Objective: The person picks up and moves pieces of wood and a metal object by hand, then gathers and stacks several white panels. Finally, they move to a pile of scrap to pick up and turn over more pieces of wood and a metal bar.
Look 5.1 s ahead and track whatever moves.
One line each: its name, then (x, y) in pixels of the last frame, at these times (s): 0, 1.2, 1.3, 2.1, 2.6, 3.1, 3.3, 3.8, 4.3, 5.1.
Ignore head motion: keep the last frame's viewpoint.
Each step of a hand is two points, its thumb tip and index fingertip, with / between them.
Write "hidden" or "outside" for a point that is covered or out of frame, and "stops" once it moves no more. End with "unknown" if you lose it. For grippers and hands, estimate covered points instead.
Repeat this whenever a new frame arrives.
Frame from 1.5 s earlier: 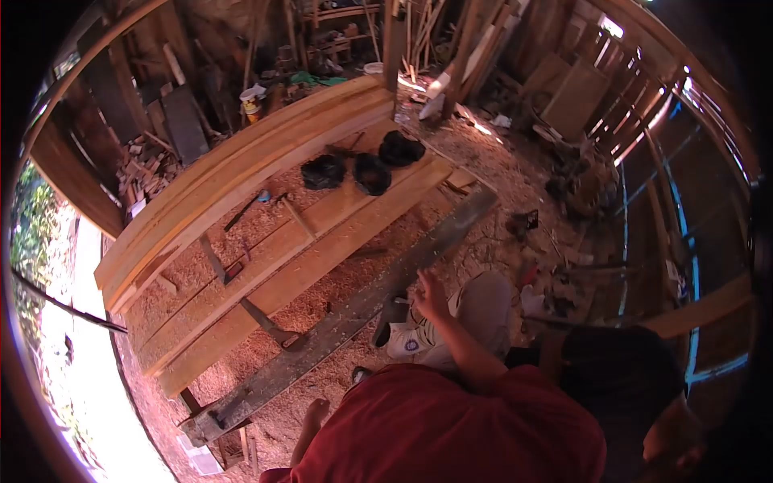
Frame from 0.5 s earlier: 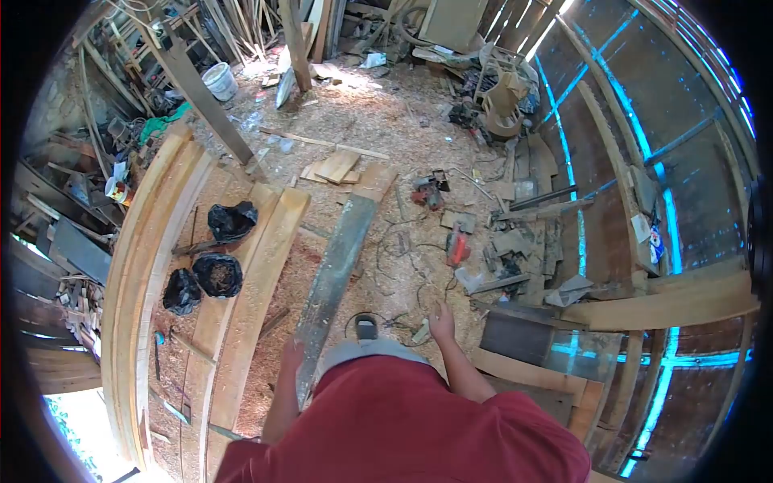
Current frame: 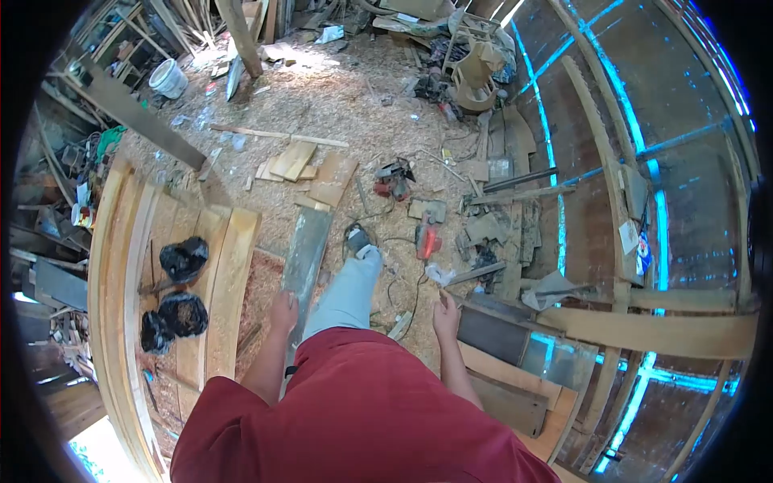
wide yellowish wooden board: (294, 158) (294, 158) (294, 158) (294, 158) (292, 159) (298, 159) (306, 161) (338, 179) (317, 169) (325, 196)
left hand: (295, 300)/(291, 294) (273, 223)/(278, 228) (271, 210)/(275, 214) (288, 116)/(285, 119) (285, 170)/(279, 176) (278, 162)/(274, 166) (286, 164)/(280, 167) (328, 187)/(320, 193) (308, 177)/(307, 183) (326, 201)/(324, 206)
right hand: (438, 301)/(442, 290) (411, 54)/(410, 51) (400, 43)/(398, 40) (317, 87)/(314, 86) (298, 139)/(299, 138) (308, 141)/(314, 138) (321, 147)/(324, 144) (345, 157)/(344, 154) (328, 142)/(327, 142) (304, 164)/(307, 162)

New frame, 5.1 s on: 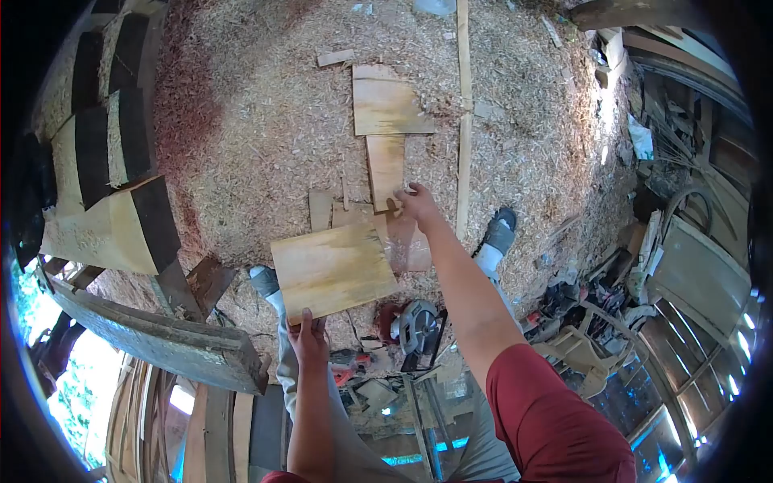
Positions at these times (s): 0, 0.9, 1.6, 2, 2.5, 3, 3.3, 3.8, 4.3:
wide yellowish wooden board: (333, 270) (387, 276) hidden hidden hidden hidden hidden hidden hidden
narrow tan wooden block: (386, 171) (591, 245) (745, 282) hidden hidden hidden hidden hidden hidden
left hand: (307, 314)/(298, 306) (366, 363)/(315, 333) unknown
right hand: (396, 192)/(408, 186) (611, 282)/(604, 267) unknown

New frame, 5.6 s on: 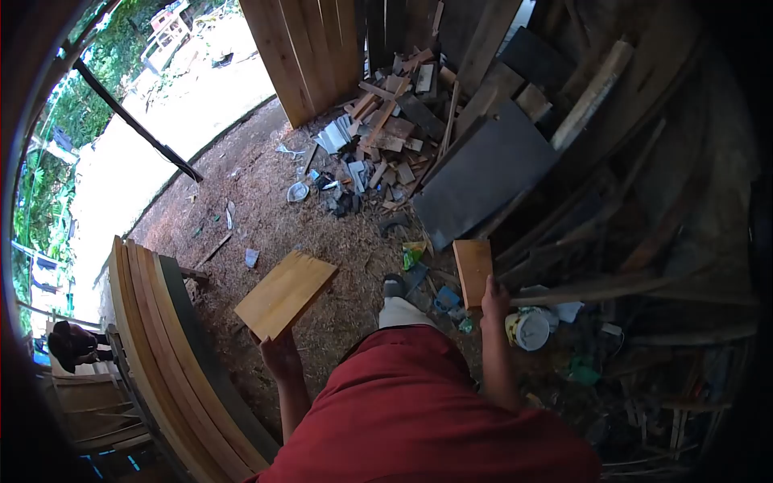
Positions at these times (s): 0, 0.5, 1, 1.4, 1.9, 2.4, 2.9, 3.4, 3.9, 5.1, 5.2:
wide yellowish wooden board: (286, 295) (278, 190) (281, 124) (285, 105) (290, 85) (332, 87) (381, 102) (429, 76) stops
narrow tan wooden block: (473, 272) (433, 189) (424, 169) (401, 151) (409, 109) stops
left hand: (268, 340)/(254, 322) (254, 204)/(247, 196) (256, 116)/(249, 119) (263, 94)/(258, 98) (274, 74)/(267, 77) (310, 60)/(305, 65) (326, 83)/(327, 89) (282, 107)/(283, 118) (300, 101)/(299, 110) (274, 127)/(279, 139) (276, 131)/(280, 144)
right hand: (491, 275)/(487, 281) (428, 162)/(430, 168) (403, 130)/(406, 137) (390, 109)/(389, 118) (403, 94)/(403, 97) (368, 74)/(365, 80) (394, 83)/(398, 85) (424, 66)/(433, 69) (416, 101)/(421, 106) (319, 243)/(329, 248) (309, 266)/(320, 271)

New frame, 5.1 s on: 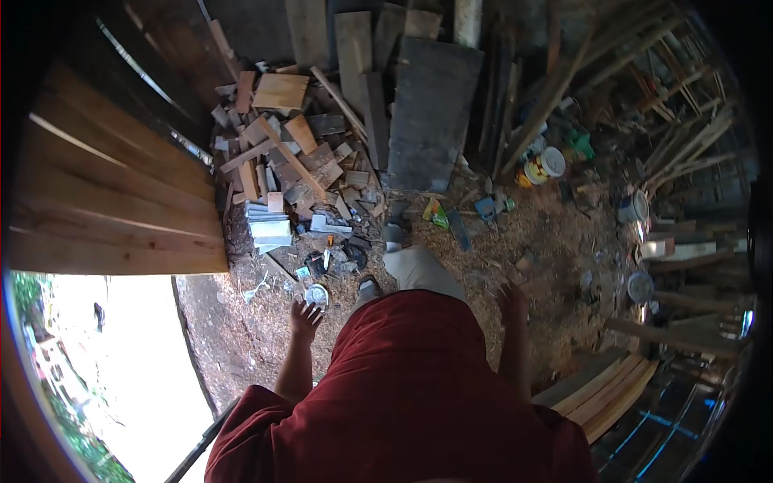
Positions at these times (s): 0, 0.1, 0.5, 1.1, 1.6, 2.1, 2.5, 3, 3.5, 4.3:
dark gray flat scrap pieces: (524, 262) (524, 262) (524, 262) (524, 262) (524, 262) (524, 262) (524, 261) (566, 270) (627, 246) (641, 279)
left hand: (294, 300)/(305, 298) (304, 299)/(315, 299) (395, 253)/(402, 251) (559, 241)/(552, 245) (605, 236)/(600, 239) (572, 252)/(568, 254) (562, 246)/(557, 248) (569, 251)/(566, 259) (640, 238)/(637, 235) (651, 276)/(648, 270)
right hand: (511, 287)/(507, 281) (529, 301)/(526, 295) (568, 332)/(568, 328) (614, 355)/(612, 352) (622, 315)/(619, 314) (566, 272)/(563, 273) (537, 261)/(536, 263) (584, 270)/(584, 268) (646, 268)/(642, 263) (656, 300)/(654, 294)

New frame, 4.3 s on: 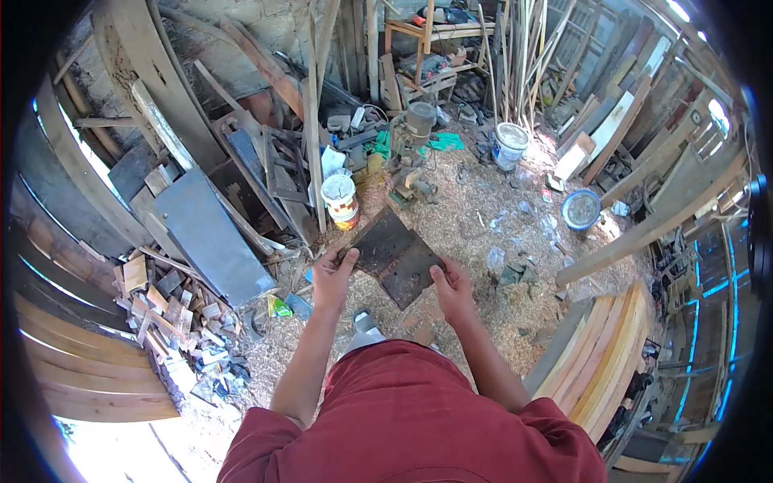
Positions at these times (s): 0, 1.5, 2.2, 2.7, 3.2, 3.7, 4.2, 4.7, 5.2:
dark gray flat scrap pieces: (395, 256) (195, 387) (160, 335) (98, 264) hidden hidden hidden hidden hidden
left hand: (355, 252)/(352, 246) (171, 408)/(169, 402) (131, 391)/(137, 391) (116, 389)/(122, 389) (119, 370)/(123, 366) (161, 412)/(167, 406) (208, 412)/(219, 406) (349, 300)/(362, 303) (351, 259)/(365, 265)
right hand: (434, 268)/(432, 259) (185, 379)/(189, 370) (154, 327)/(156, 327) (109, 273)/(112, 274) (194, 276)/(196, 278) (260, 355)/(261, 353) (344, 382)/(340, 375) (523, 356)/(520, 349) (565, 291)/(562, 286)

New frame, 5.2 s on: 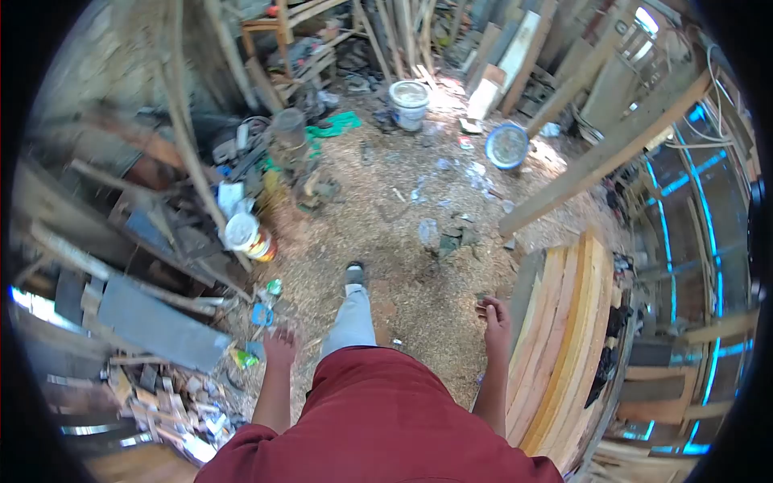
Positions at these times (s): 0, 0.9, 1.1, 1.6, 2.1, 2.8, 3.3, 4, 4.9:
left hand: (264, 329)/(281, 326) (378, 125)/(381, 134) (378, 123)/(382, 130) (419, 103)/(420, 110) (535, 67)/(534, 74) (588, 120)/(585, 123) (619, 186)/(617, 189) (579, 224)/(576, 225) (580, 228)/(576, 230)
right hand: (493, 306)/(488, 299) (522, 194)/(521, 193) (541, 155)/(540, 155) (559, 132)/(559, 133) (581, 130)/(582, 134) (585, 205)/(583, 208) (570, 224)/(569, 227) (529, 236)/(528, 241) (529, 234)/(529, 244)

